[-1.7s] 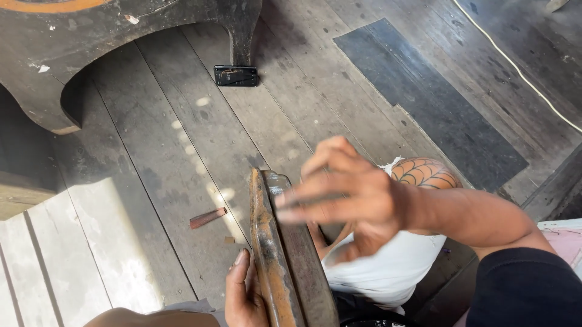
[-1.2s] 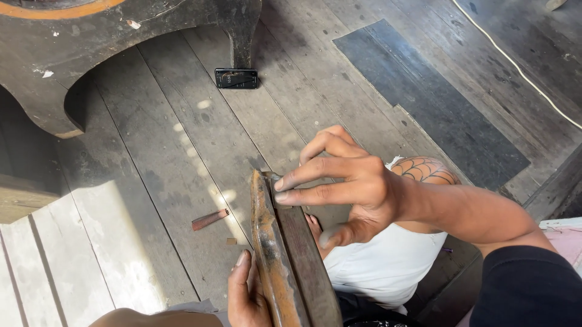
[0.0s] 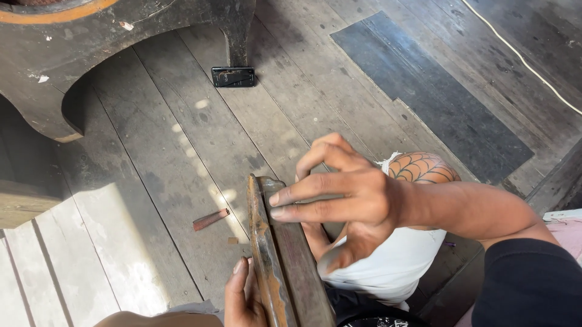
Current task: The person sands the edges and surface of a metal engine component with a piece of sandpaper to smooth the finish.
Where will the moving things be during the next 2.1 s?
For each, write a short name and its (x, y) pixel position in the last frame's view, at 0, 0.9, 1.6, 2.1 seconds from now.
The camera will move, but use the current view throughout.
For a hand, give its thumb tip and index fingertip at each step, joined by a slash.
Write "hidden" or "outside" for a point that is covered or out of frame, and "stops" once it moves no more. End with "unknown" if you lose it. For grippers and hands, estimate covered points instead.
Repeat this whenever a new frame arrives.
small piece of sandpaper: (271, 193) hidden (272, 215) (274, 227)
left hand: (246, 284)/(250, 266) (244, 269)/(252, 253) stops
right hand: (307, 256)/(279, 218) outside/(299, 275) (327, 276)/(282, 226) (337, 296)/(285, 237)

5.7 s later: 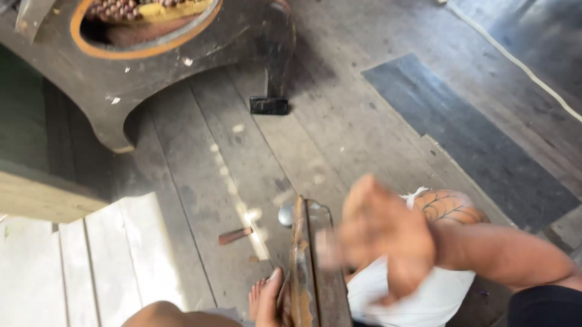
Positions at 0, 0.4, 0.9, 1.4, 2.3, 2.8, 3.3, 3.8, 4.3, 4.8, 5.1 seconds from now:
rusty metal engine cover: (316, 265) (315, 264) (313, 260) (312, 256) (312, 272) (329, 257) (315, 262) (310, 264) stops
small piece of sandpaper: hidden (315, 262) (308, 229) hidden hidden hidden hidden (324, 296) hidden hidden hidden
left hand: (290, 300)/(279, 276) (292, 285)/(281, 271) unknown
right hand: (361, 283)/(325, 254) (353, 307)/(323, 261) (348, 290)/(316, 242) (350, 296)/(316, 258) (362, 287)/(326, 283) (414, 298)/(352, 270) (378, 300)/(329, 277) (354, 278)/(319, 236) (371, 296)/(331, 287) (376, 289)/(325, 268) (375, 296)/(323, 272)

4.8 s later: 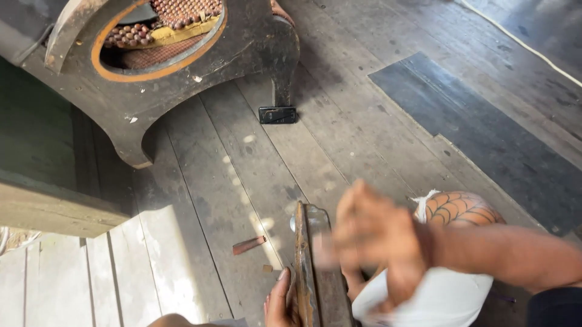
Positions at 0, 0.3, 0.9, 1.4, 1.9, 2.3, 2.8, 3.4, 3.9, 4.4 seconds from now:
rusty metal engine cover: (318, 268) (318, 267) (323, 272) (325, 267) (321, 268) (324, 268) (324, 267) (336, 268) stops
small piece of sandpaper: hidden hidden hidden hidden (326, 288) (316, 231) (317, 224) (318, 216) (312, 233) hidden
left hand: (298, 296)/(287, 277) (298, 294)/(288, 276) (301, 292)/(293, 277) (298, 292)/(292, 272) (300, 286)/(286, 272) (299, 287)/(287, 270) (299, 285)/(286, 269) (308, 287)/(301, 270) (291, 282)/(312, 266) (305, 289)/(292, 270)
right hand: (375, 290)/(327, 270) (373, 296)/(326, 274) (359, 292)/(322, 252) (374, 303)/(330, 265) (383, 323)/(336, 291) (370, 307)/(325, 253) (380, 309)/(333, 270) (374, 298)/(327, 243) (388, 306)/(329, 266) (384, 304)/(335, 279)

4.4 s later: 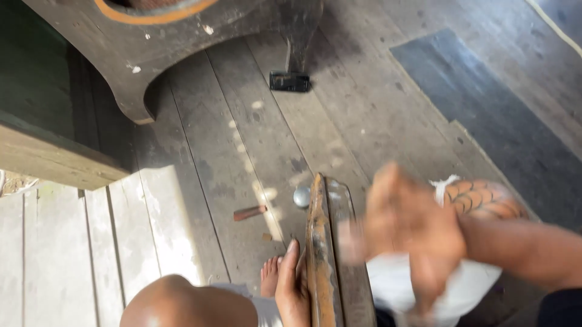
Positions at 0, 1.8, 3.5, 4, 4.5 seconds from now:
left hand: (304, 269)/(293, 249) (294, 255)/(303, 245) unknown
right hand: (413, 297)/(353, 265) (400, 277)/(352, 237) (385, 308)/(343, 247) stops

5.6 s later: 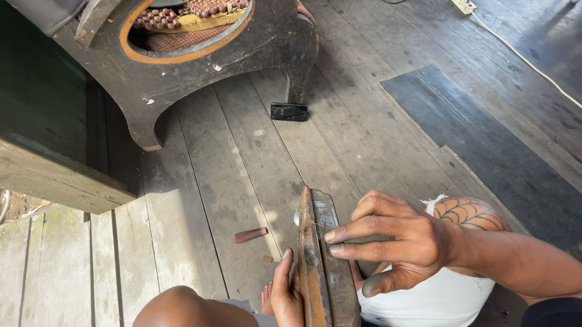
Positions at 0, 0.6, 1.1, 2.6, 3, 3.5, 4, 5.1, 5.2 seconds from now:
rusty metal engine cover: (326, 261) (318, 257) (306, 259) (292, 253) (304, 259) (306, 257) (310, 261) (332, 270) (337, 271)
left hand: (300, 276)/(288, 257) (296, 276)/(284, 258) (288, 275)/(277, 259) (278, 286)/(270, 263) (281, 278)/(274, 257) (283, 281)/(279, 261) (290, 282)/(281, 261) (295, 265)/(305, 251) (288, 263)/(300, 267)
right hand: (362, 289)/(339, 255) (472, 161)/(479, 130) (401, 182)/(390, 175) (396, 305)/(330, 284) (371, 303)/(329, 265) (388, 291)/(331, 272) (372, 299)/(333, 269) (373, 299)/(340, 256) (370, 292)/(340, 246)

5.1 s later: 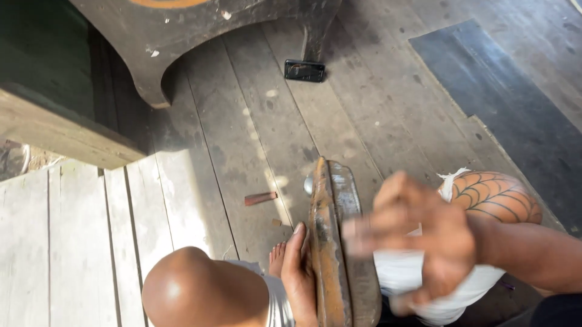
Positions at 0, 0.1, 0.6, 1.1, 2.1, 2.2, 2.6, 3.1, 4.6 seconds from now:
rusty metal engine cover: (342, 245) (348, 247) (342, 244) (331, 238) (338, 239) (340, 245) (339, 242) (328, 237) (325, 236)
small piece of sandpaper: hidden hidden (344, 206) (335, 220) (339, 242) (339, 218) hidden hidden hidden
left hand: (305, 239)/(315, 225) (297, 236)/(310, 240) (306, 246)/(302, 233) (295, 243)/(295, 231) (299, 244)/(305, 227) (297, 241)/(312, 228) (311, 250)/(299, 233) (308, 255)/(295, 236) (302, 254)/(291, 235)
right hand: (387, 284)/(354, 237) (384, 276)/(355, 227) (394, 289)/(354, 227) (392, 299)/(349, 233) (388, 314)/(349, 245) (385, 292)/(349, 229) (409, 306)/(359, 259) (420, 293)/(358, 254) (374, 282)/(351, 220)

